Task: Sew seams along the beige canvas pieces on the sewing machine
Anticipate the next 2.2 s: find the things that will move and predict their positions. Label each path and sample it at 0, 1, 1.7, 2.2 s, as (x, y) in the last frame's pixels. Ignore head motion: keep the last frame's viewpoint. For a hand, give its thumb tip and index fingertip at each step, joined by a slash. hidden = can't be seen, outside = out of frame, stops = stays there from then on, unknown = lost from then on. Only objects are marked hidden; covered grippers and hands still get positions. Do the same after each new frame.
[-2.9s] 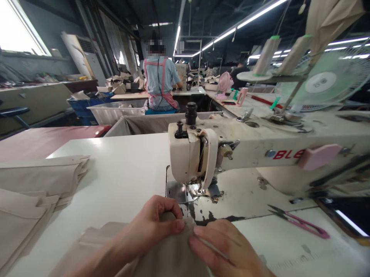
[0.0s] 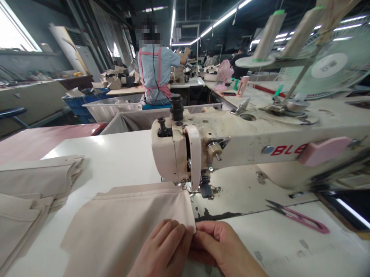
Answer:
beige canvas piece: (130, 229) (129, 225) (131, 194) (154, 238)
left hand: (188, 240)/(195, 233) (173, 205)/(182, 199) (168, 172)/(169, 170) (179, 231)/(190, 219)
right hand: (186, 236)/(182, 242) (193, 235)/(184, 236) (194, 220)/(182, 202) (189, 240)/(182, 228)

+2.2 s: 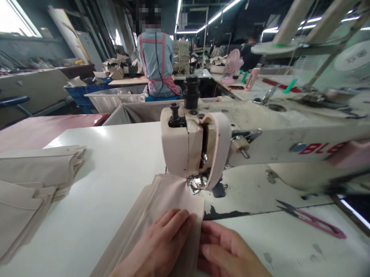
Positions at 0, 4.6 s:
beige canvas piece: (159, 235) (159, 176)
left hand: (185, 228)/(196, 217) (180, 203)/(192, 205)
right hand: (197, 240)/(189, 226) (202, 217)/(190, 205)

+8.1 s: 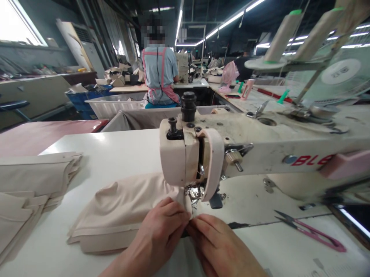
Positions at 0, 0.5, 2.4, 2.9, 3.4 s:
beige canvas piece: (132, 212) (132, 195) (129, 200) (128, 199) (128, 197)
left hand: (187, 221)/(193, 228) (181, 204)/(188, 207) (180, 202)/(185, 208) unknown
right hand: (201, 245)/(185, 229) (202, 231)/(184, 208) (208, 219)/(187, 203) (210, 218)/(188, 201) (208, 218)/(191, 207)

